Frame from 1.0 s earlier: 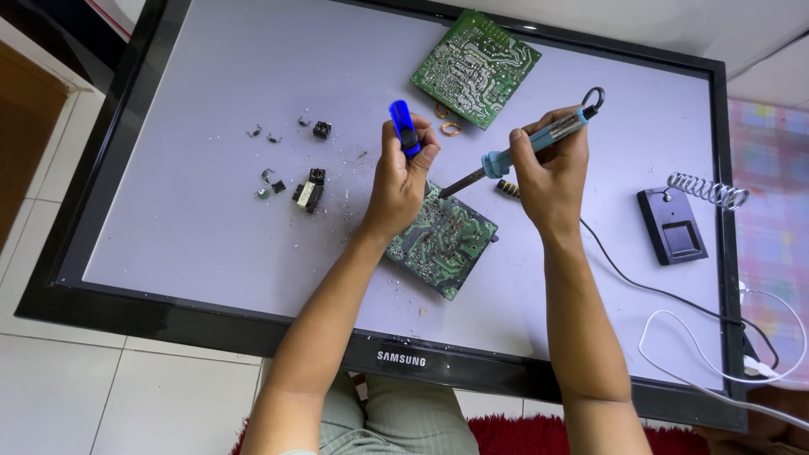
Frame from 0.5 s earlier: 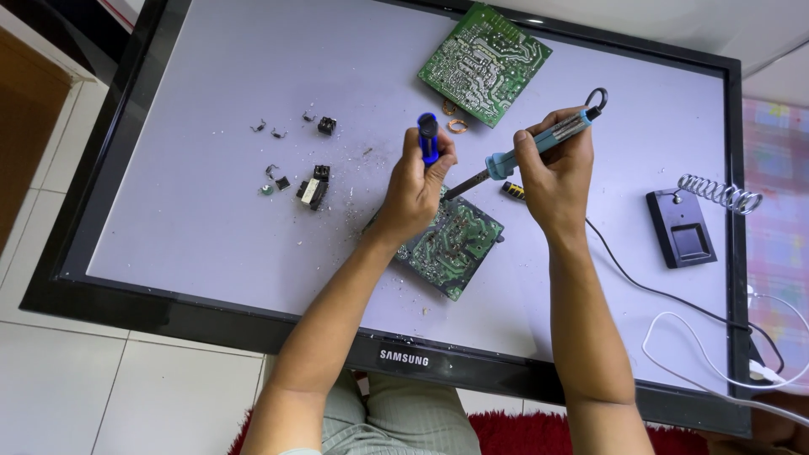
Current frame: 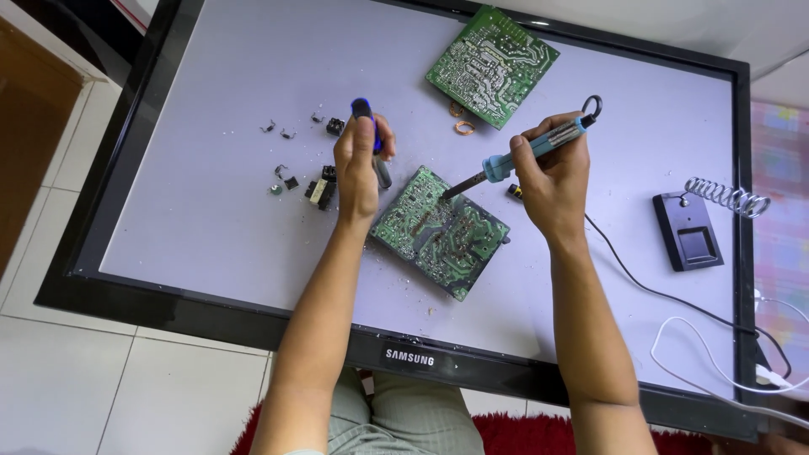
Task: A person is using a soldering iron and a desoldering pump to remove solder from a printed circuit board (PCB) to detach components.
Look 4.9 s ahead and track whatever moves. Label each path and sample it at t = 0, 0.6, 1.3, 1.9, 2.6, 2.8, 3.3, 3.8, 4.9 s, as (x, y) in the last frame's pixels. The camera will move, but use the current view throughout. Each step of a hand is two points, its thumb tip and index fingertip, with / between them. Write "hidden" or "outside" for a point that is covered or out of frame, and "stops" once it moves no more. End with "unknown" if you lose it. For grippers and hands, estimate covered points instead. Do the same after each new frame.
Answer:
light blue soldering iron: (521, 154) (512, 168) (513, 162) (539, 152) (542, 152) (522, 156) (521, 158) stops
blue desoldering pump: (373, 142) (391, 137) (392, 120) (427, 135) (414, 136) (368, 128) (396, 147) (399, 138) (398, 140)
left hand: (362, 118)/(391, 138) (394, 127)/(416, 142) (421, 121)/(410, 98) (451, 140)/(445, 127) (441, 142)/(435, 134) (388, 117)/(385, 117) (394, 134)/(407, 166) (402, 131)/(421, 136) (426, 144)/(418, 120)
right hand: (517, 138)/(534, 131) (499, 158)/(518, 147) (502, 155)/(519, 146) (543, 129)/(561, 133) (542, 128)/(559, 127) (518, 137)/(534, 134) (520, 140)/(534, 134) (512, 144)/(527, 139) (513, 140)/(532, 143)

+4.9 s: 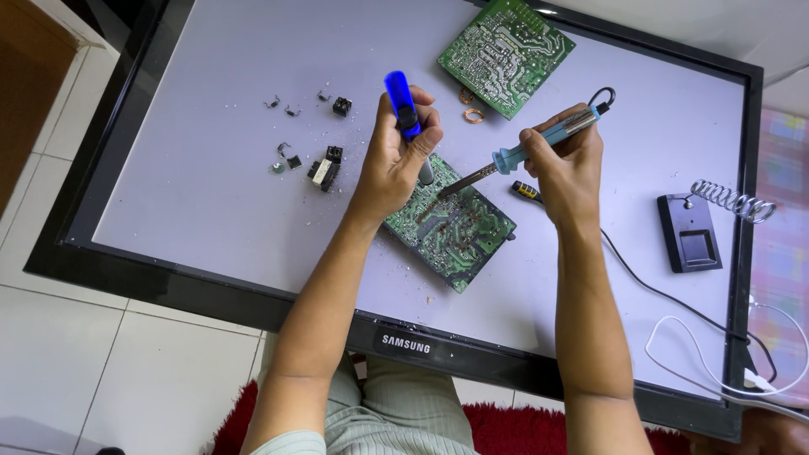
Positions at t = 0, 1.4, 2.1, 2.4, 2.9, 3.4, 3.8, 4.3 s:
light blue soldering iron: (525, 150) (549, 150) (535, 158) (528, 154) stops
blue desoldering pump: (408, 123) (451, 145) (377, 130) (389, 130) (404, 119) (379, 113) stops
left hand: (437, 128)/(430, 104) (471, 152)/(471, 144) (355, 99)/(395, 121) (382, 103)/(408, 146) (409, 114)/(424, 119) (391, 106)/(401, 107) (400, 113)/(388, 95) (405, 116)/(394, 97)
right hand: (524, 131)/(542, 135) (554, 124)/(567, 128) (537, 134)/(549, 130) (526, 135)/(539, 132) (526, 131)/(543, 134) (522, 131)/(537, 134) (528, 131)/(545, 133) (528, 132)/(548, 134)

